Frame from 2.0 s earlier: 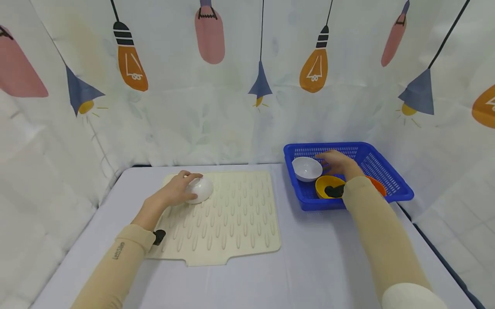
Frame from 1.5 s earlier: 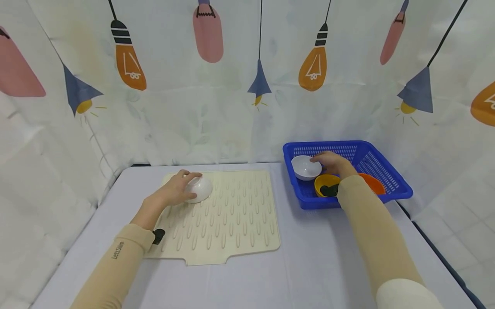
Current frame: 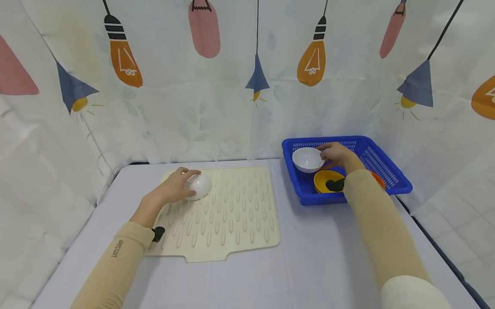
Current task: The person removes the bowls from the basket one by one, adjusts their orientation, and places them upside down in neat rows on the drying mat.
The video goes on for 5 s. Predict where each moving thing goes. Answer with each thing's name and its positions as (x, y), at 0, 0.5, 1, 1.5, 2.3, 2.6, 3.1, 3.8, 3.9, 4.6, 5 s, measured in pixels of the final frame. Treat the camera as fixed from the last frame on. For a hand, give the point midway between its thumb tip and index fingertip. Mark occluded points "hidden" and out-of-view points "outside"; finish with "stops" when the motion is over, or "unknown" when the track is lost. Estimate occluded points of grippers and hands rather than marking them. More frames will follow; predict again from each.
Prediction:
white bowl: (308, 160) (311, 156) (309, 150) (300, 147) (287, 153) (279, 157) (270, 161) (258, 173) (256, 174) (251, 180) (249, 183)
right hand: (313, 154) (315, 151) (313, 145) (306, 142) (291, 147) (284, 152) (275, 156) (262, 167) (260, 168) (255, 173) (253, 176)

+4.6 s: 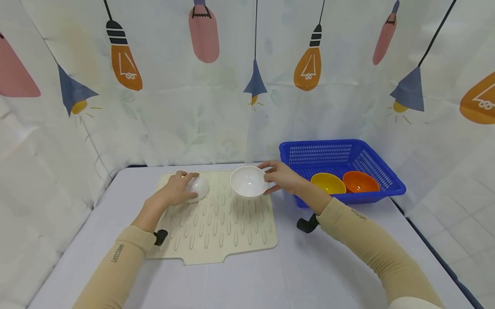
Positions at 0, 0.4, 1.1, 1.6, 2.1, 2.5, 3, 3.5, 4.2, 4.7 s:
white bowl: (249, 182) (247, 184) (247, 185) (246, 188) (242, 189) (240, 189) (237, 190) stops
left hand: (189, 185) (190, 183) (201, 179) (212, 179) (215, 177) (216, 181) stops
right hand: (253, 175) (251, 178) (251, 178) (249, 182) (246, 182) (244, 183) (242, 184) (240, 181) stops

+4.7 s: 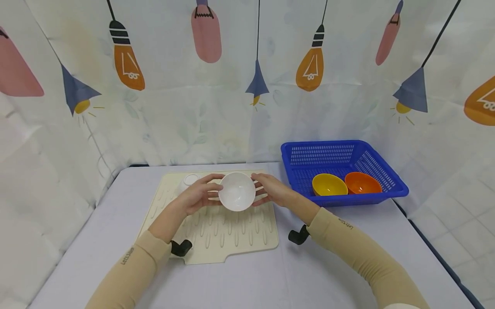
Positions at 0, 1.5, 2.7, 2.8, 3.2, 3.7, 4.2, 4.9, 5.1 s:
left hand: (216, 184) (221, 189) (227, 201) (227, 202) (228, 204) (228, 205) (229, 205) (232, 192) (233, 191)

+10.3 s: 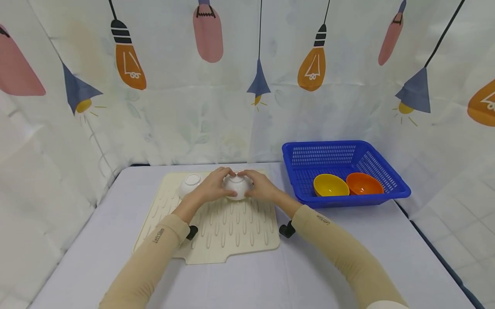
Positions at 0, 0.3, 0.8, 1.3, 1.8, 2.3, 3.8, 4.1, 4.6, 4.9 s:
left hand: (228, 187) (229, 188) (229, 187) (227, 184) (220, 182) (202, 176) (152, 183) (146, 186) (145, 195) (145, 197)
right hand: (234, 185) (235, 186) (235, 185) (237, 185) (238, 184) (239, 181) (268, 165) (277, 162) (291, 159) (298, 159)

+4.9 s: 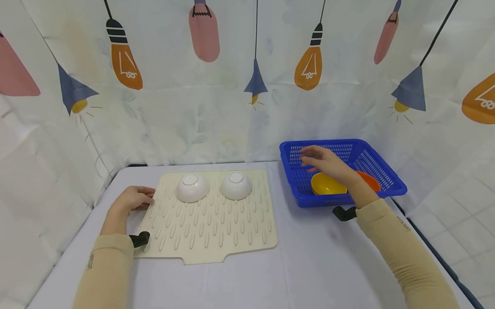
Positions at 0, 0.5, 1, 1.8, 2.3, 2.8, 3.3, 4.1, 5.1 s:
yellow bowl: (329, 185) (329, 185) (329, 185) (329, 185) (323, 184) (319, 185) (318, 185) (319, 182) (311, 174)
right hand: (295, 157) (305, 160) (315, 157) (323, 160) (321, 163) (318, 178) (320, 182) (322, 177) (314, 166)

